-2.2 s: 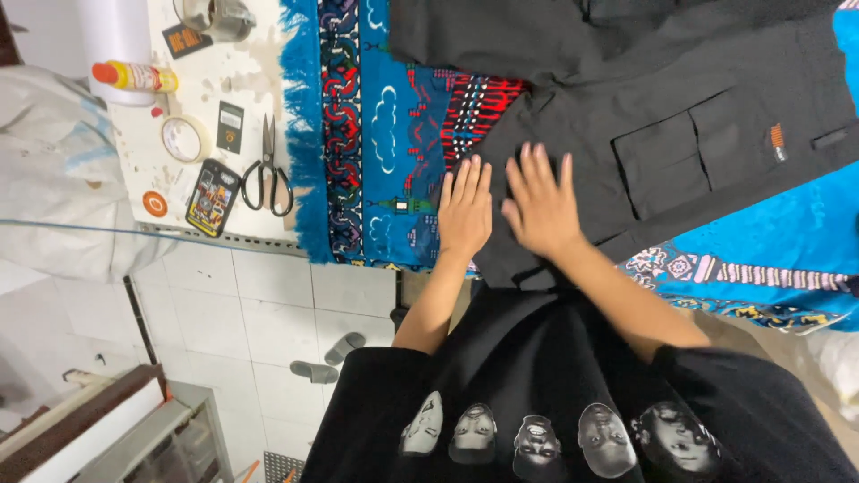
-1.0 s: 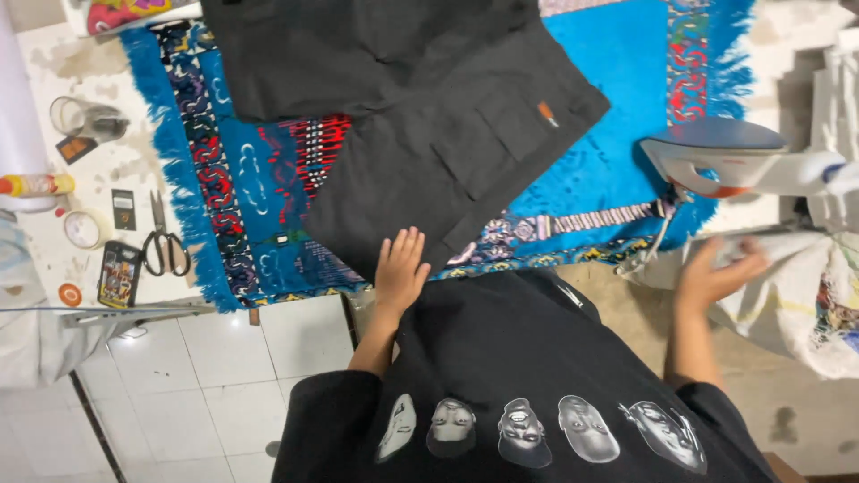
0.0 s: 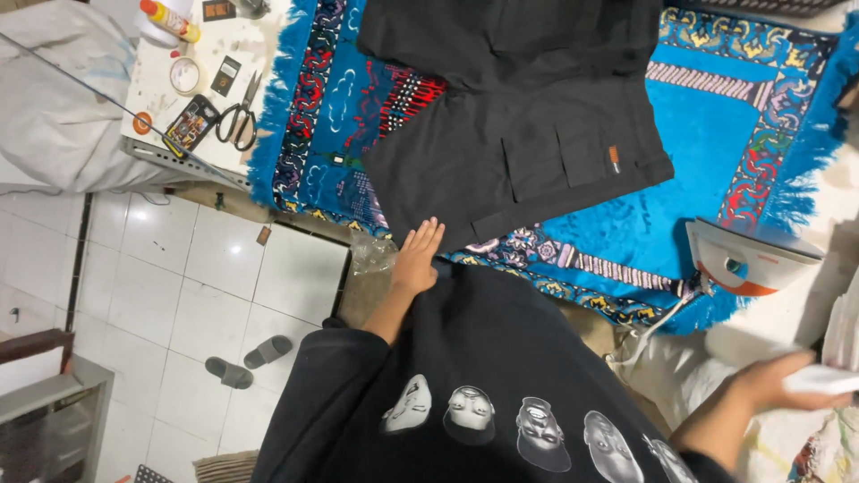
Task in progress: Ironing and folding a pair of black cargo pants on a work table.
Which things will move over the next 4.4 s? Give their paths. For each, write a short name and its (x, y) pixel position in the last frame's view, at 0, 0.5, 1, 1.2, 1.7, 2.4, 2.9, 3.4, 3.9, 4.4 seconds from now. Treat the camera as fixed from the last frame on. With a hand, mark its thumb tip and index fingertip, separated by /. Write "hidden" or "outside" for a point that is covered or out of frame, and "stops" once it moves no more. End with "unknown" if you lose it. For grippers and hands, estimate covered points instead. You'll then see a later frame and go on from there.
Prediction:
white spray bottle: (795, 376) (516, 296) (479, 252) (484, 238) (426, 255) (444, 266) (447, 267) (480, 285) (685, 355) (827, 320)
left hand: (429, 268)/(443, 225) (397, 198)/(401, 160) (385, 199)/(385, 164) (385, 199)/(385, 164) (376, 189)/(369, 155) (210, 256)/(239, 263) (123, 240)/(168, 283) unknown
right hand: (812, 362)/(837, 373) (501, 299)/(511, 272) (480, 242)/(491, 234) (486, 225)/(496, 219) (421, 258)/(431, 245) (448, 272)/(457, 265) (448, 267)/(459, 254) (485, 289)/(491, 277) (692, 342)/(746, 349) (847, 304)/outside

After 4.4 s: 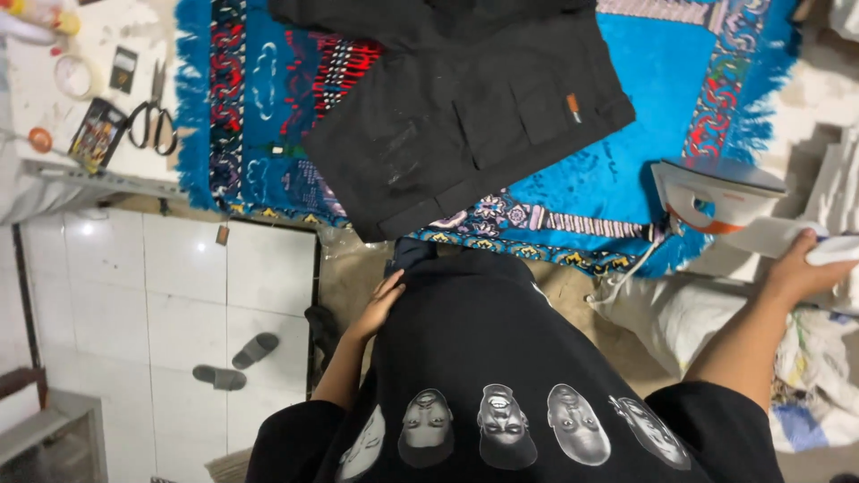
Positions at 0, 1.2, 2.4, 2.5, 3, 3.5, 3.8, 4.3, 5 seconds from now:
white spray bottle: (800, 244) (760, 225) hidden hidden hidden hidden hidden hidden hidden
white and orange iron: (714, 199) (669, 190) (404, 161) (421, 155) (424, 152) (456, 112) (406, 143) (437, 129) (404, 186)
left hand: (401, 285)/(403, 270) (350, 237)/(348, 232) (335, 128)/(332, 128) (334, 128)/(332, 129) (326, 131)/(329, 132) stops
right hand: (816, 225)/outside (659, 188)/(667, 186) (367, 144)/(383, 151) (388, 138)/(402, 145) (397, 131)/(407, 142) (435, 73)/(440, 90) (378, 117)/(387, 132) (416, 102)/(426, 111) (376, 159)/(385, 176)

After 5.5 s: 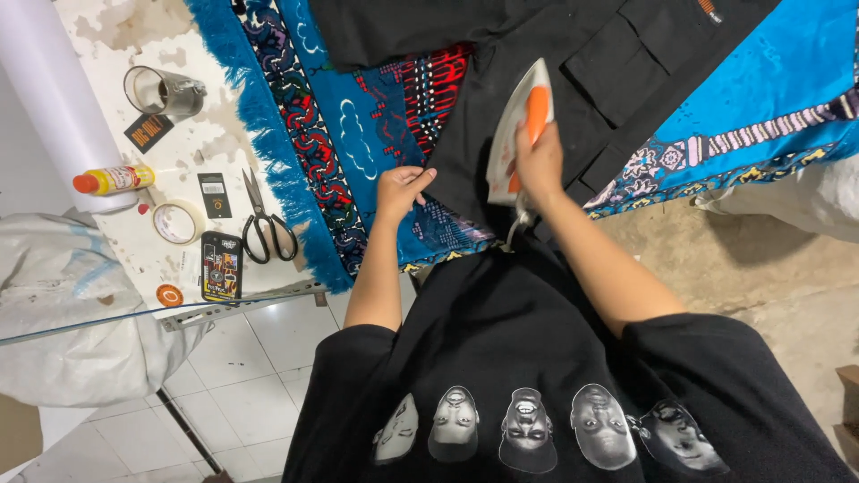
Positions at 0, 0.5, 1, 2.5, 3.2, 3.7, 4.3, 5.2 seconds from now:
white and orange iron: (523, 134) (519, 112) (479, 134) (492, 165) (473, 203) (465, 203) (503, 220) (500, 177)
right hand: (517, 125)/(526, 136) (522, 98)/(530, 109) (477, 128)/(485, 134) (497, 158)/(509, 164) (471, 203)/(482, 210) (464, 204)/(475, 210) (504, 216)/(514, 217) (492, 180)/(501, 175)

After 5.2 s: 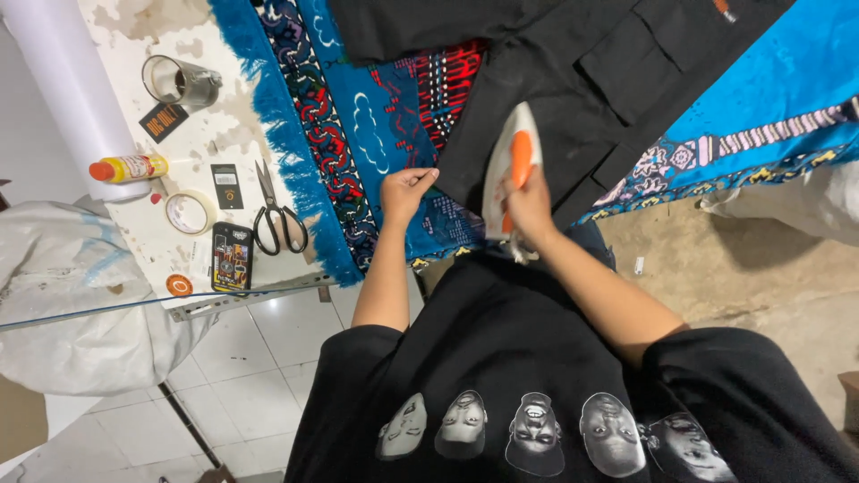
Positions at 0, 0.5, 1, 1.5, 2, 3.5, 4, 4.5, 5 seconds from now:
black cargo shorts: (577, 20) (577, 20) (577, 20) (577, 20) (577, 20) (577, 20) (577, 20) (577, 20) outside
white and orange iron: (513, 172) (550, 61) (555, 44) (479, 176) (510, 180) outside outside outside outside
left hand: (436, 173)/(433, 168) (436, 169)/(434, 167) (437, 169)/(435, 167) (425, 167)/(430, 170) (439, 180)/(431, 171) (527, 229)/(516, 222) (543, 240)/(515, 224) (522, 229)/(499, 226) (525, 216)/(502, 218)
right hand: (505, 175)/(513, 169) (561, 38)/(566, 43) (570, 16)/(576, 18) (478, 180)/(490, 180) (501, 177)/(512, 183) outside outside outside (745, 71)/(753, 74)

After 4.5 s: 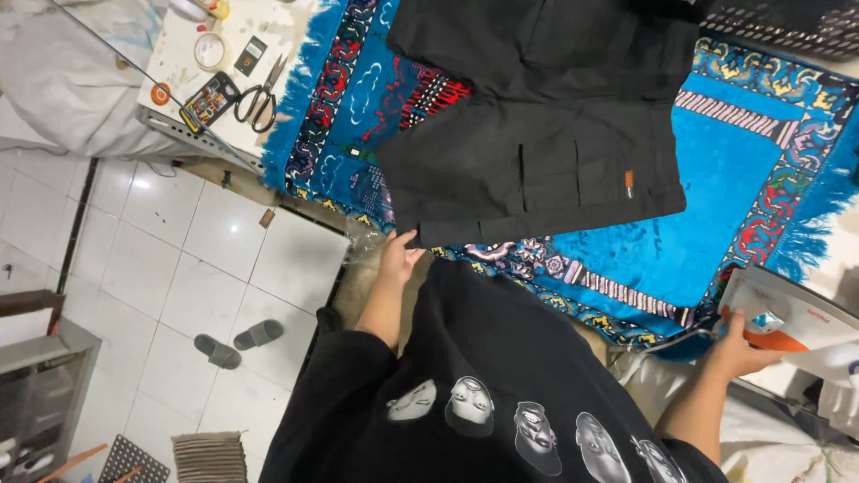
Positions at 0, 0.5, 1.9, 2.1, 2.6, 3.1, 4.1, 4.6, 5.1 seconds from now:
black cargo shorts: (553, 105) (555, 106) (556, 153) (549, 149) (533, 162) (537, 188) (530, 170) (532, 157) (534, 175)
left hand: (415, 232)/(405, 222) (424, 225)/(413, 221) (362, 196)/(349, 179) (382, 204)/(351, 194) (361, 198)/(337, 199) (398, 175)/(389, 152) (462, 145)/(458, 116) (443, 122)/(434, 94) (448, 161)/(446, 149)
right hand: (743, 308)/(783, 333) (636, 247)/(642, 255) (580, 268)/(581, 278) (613, 254)/(623, 263) (592, 273)/(600, 275) (626, 242)/(655, 247) (621, 195)/(634, 192) (668, 199)/(688, 192) (603, 233)/(703, 185)

